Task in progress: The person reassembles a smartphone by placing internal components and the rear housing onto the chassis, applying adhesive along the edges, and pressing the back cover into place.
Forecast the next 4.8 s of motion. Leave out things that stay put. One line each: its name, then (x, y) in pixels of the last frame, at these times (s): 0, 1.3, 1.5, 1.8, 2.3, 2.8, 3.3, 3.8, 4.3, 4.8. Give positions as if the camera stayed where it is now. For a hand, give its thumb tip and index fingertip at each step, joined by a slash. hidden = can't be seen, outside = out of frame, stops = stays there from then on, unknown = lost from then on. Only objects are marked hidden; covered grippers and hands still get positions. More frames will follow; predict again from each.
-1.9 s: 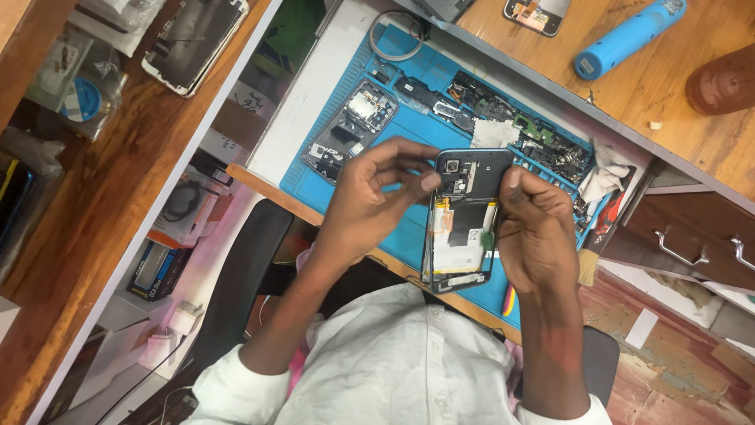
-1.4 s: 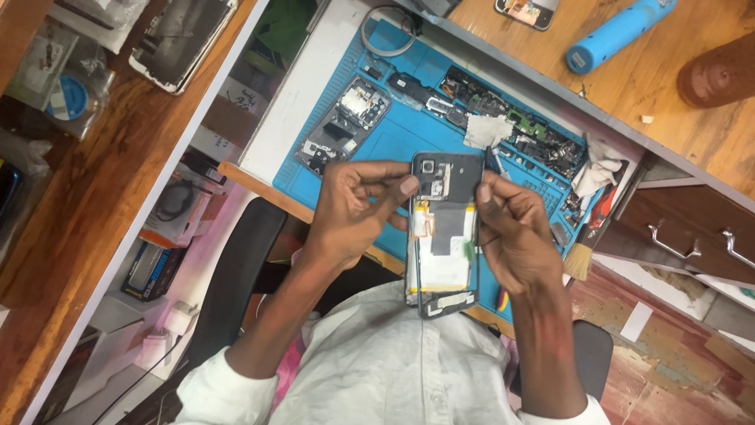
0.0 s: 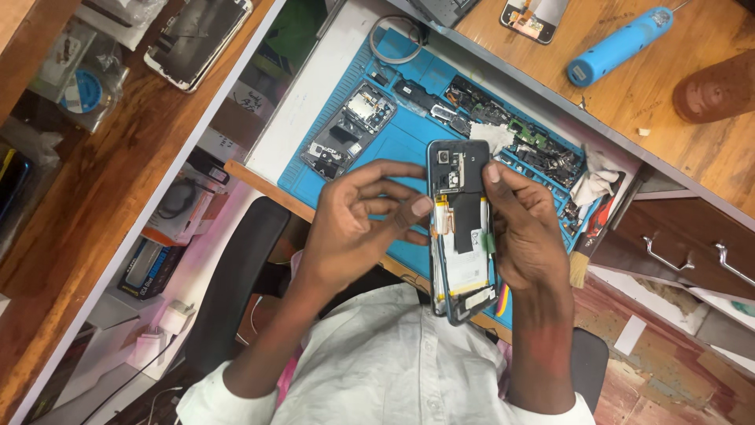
opened smartphone with light blue frame: (461, 229) (478, 215) (482, 215) (480, 215) (479, 221) (477, 229) (493, 205) (489, 200) (495, 199) (483, 200)
left hand: (428, 203)/(427, 175) (457, 226)/(447, 218) (464, 227)/(456, 219) (461, 225)/(457, 207) (445, 229)/(448, 205) (442, 236)/(450, 206) (430, 230)/(436, 208) (436, 245)/(419, 217) (429, 231)/(426, 201) (421, 230)/(425, 195)
right hand: (492, 169)/(463, 169) (526, 162)/(498, 162) (529, 160)/(499, 153) (528, 159)/(497, 146) (529, 167)/(499, 153) (528, 174)/(495, 175) (551, 160)/(518, 156) (554, 167)/(528, 156) (561, 168)/(532, 160) (544, 172)/(525, 157)

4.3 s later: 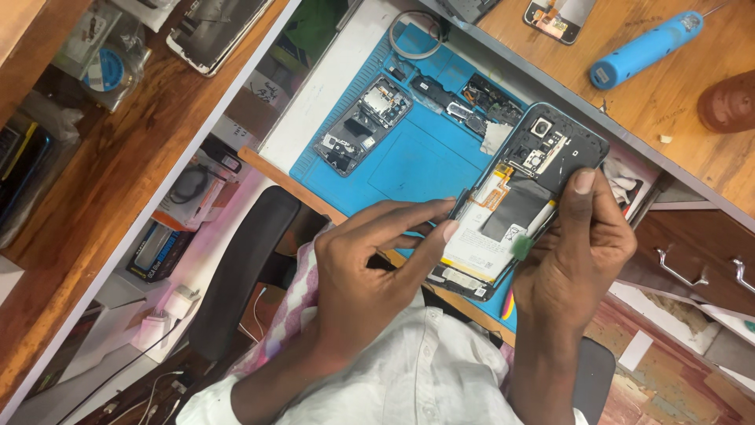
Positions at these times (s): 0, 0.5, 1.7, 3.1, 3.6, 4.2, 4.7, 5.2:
opened smartphone with light blue frame: (518, 202) (504, 203) (501, 193) (525, 205) (528, 207) (456, 191) (436, 171) (425, 165)
left hand: (448, 230)/(447, 200) (438, 229)/(445, 193) (444, 273)/(437, 214) (470, 245)/(457, 180) (473, 252)/(471, 193) (422, 195)/(430, 174) (415, 182)/(411, 150) (407, 194)/(397, 148)
right hand: (588, 175)/(557, 165) (570, 178)/(549, 162) (566, 169)/(545, 154) (591, 186)/(565, 167) (590, 180)/(547, 173) (544, 197)/(501, 166) (516, 231)/(479, 229) (478, 233)/(478, 199)

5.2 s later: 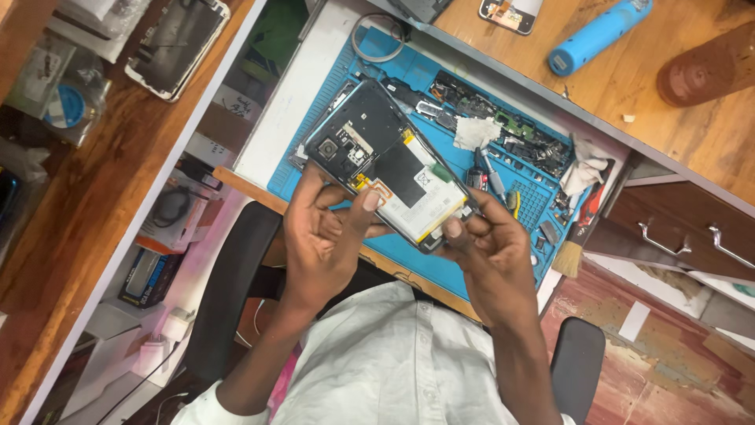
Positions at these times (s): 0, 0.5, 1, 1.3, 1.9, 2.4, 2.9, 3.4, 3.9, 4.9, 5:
opened smartphone with light blue frame: (390, 165) (379, 160) (391, 164) (392, 171) (374, 165) (360, 177) (376, 208) (341, 231) (345, 227) (361, 219) (349, 224)
left hand: (372, 196)/(359, 153) (371, 195)/(357, 166) (386, 216)/(365, 193) (387, 222)/(362, 192) (358, 203)/(335, 162) (348, 211)/(323, 176) (368, 244)/(354, 222) (299, 222)/(267, 164) (346, 206)/(303, 156) (333, 156)/(348, 180) (329, 171)/(335, 176)
right hand: (452, 226)/(449, 193) (433, 215)/(442, 167) (449, 207)/(441, 175) (448, 205)/(441, 181) (453, 211)/(438, 188) (449, 197)/(427, 186) (433, 221)/(415, 210) (406, 266)/(393, 240) (407, 262)/(397, 233) (385, 283)/(387, 265) (379, 288)/(379, 269)

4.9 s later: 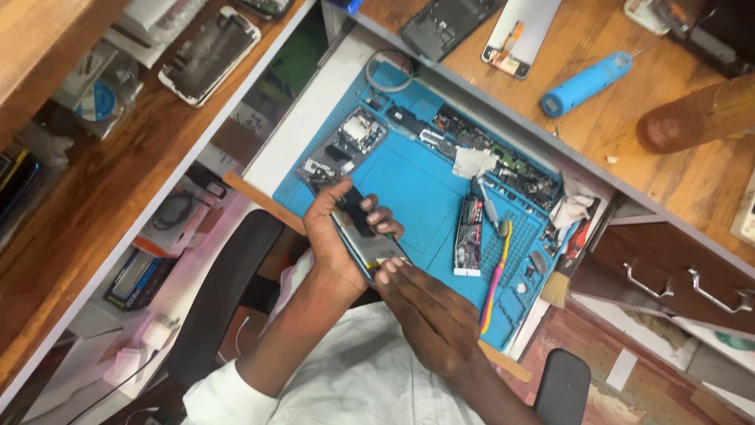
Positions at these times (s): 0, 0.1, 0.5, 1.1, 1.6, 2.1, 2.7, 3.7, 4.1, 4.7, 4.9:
opened smartphone with light blue frame: (367, 236) (356, 240) (351, 254) (329, 256) (329, 248) (318, 247) (360, 262) (437, 267) (435, 261) stops
left hand: (344, 181)/(355, 203) (340, 193)/(344, 199) (337, 211)/(335, 218) (326, 213)/(331, 238) (338, 213)/(326, 214) (327, 210)/(306, 201) (351, 222)/(364, 243) (403, 260)/(426, 243) (404, 256)/(422, 241) (415, 255)/(419, 237) (416, 257)/(422, 239)
right hand: (386, 293)/(390, 276) (381, 298)/(383, 278) (375, 307)/(371, 281) (370, 322)/(360, 288) (380, 320)/(362, 271) (356, 318)/(345, 271) (407, 306)/(391, 271) (446, 272)/(449, 246) (461, 262)/(450, 242) (458, 257)/(446, 239) (460, 255)/(449, 237)

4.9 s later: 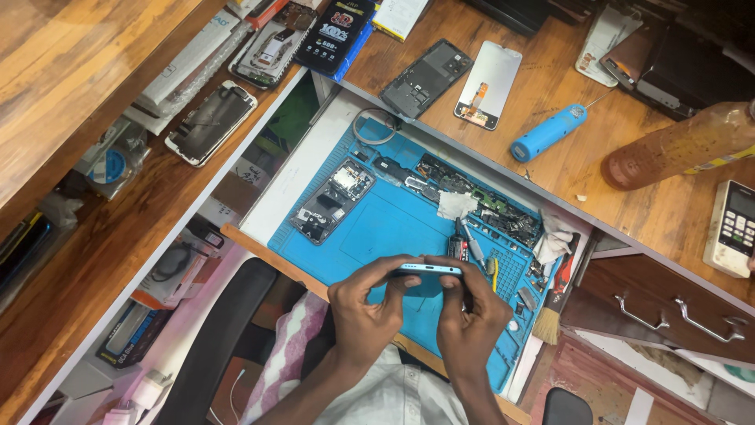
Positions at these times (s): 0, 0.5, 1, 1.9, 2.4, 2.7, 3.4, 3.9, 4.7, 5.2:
opened smartphone with light blue frame: (427, 275) (433, 263) (421, 209) (458, 235) (484, 228) (481, 231) (472, 218) (458, 217) (436, 178) (421, 222)
left hand: (406, 274)/(411, 257) (421, 268)/(415, 236) (405, 213)/(403, 193) (442, 231)/(429, 215) (459, 219)/(464, 192) (455, 215)/(470, 194) (478, 233)/(467, 192) (447, 234)/(454, 222) (464, 227)/(457, 200) (380, 205)/(397, 196)
right hand: (449, 272)/(437, 255) (446, 269)/(443, 259) (440, 209)/(453, 170) (469, 226)/(475, 212) (484, 229)/(483, 221) (461, 231)/(471, 220) (444, 243)/(486, 220) (464, 285)/(476, 220) (445, 221)/(486, 209) (465, 254)/(464, 249)

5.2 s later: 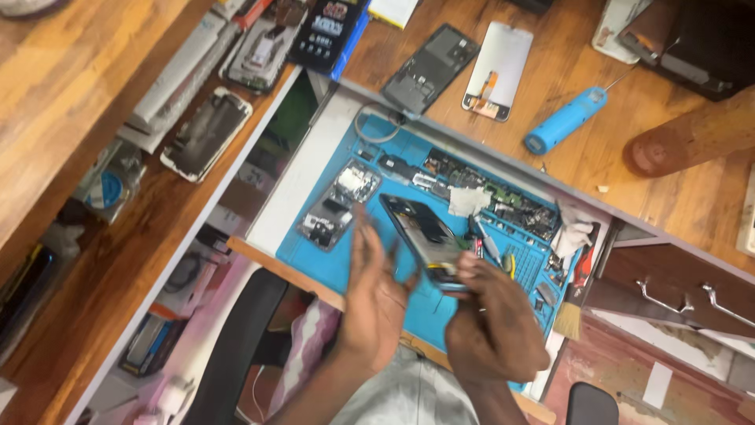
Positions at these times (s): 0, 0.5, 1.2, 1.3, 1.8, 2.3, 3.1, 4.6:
opened smartphone with light blue frame: (427, 242) (389, 264) (387, 267) (381, 265) (374, 275) (379, 272) (377, 266) (369, 233)
left hand: (382, 229)/(400, 213) (378, 237)/(393, 224) (374, 243)/(386, 229) (367, 239)/(384, 231) (367, 248)/(357, 222) (393, 253)/(354, 219) (405, 258)/(356, 209) (386, 207)/(366, 190)
right hand: (475, 274)/(474, 271) (402, 334)/(403, 301) (393, 343)/(396, 310) (389, 339)/(395, 308) (390, 343)/(389, 305) (397, 345)/(394, 309) (401, 325)/(392, 302) (407, 283)/(413, 257)

